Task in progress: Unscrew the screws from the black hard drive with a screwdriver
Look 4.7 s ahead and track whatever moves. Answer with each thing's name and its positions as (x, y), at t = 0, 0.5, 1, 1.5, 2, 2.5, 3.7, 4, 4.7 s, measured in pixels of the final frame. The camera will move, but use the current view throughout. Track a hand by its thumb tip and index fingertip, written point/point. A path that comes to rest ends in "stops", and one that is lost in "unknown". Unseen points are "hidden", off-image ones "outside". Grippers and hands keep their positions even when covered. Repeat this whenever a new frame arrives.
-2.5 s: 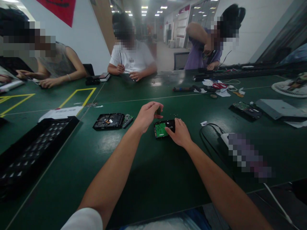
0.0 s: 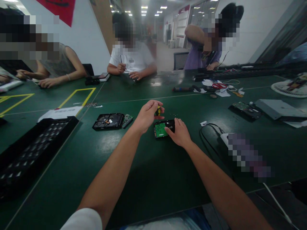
left hand: (159, 102)/(163, 105) (165, 107)/(166, 106) (159, 106)/(163, 105) (165, 107)/(166, 110) (163, 107)/(164, 108) (161, 105)/(164, 105) (162, 106)/(163, 105) (161, 104)/(164, 107) (163, 106)/(164, 107)

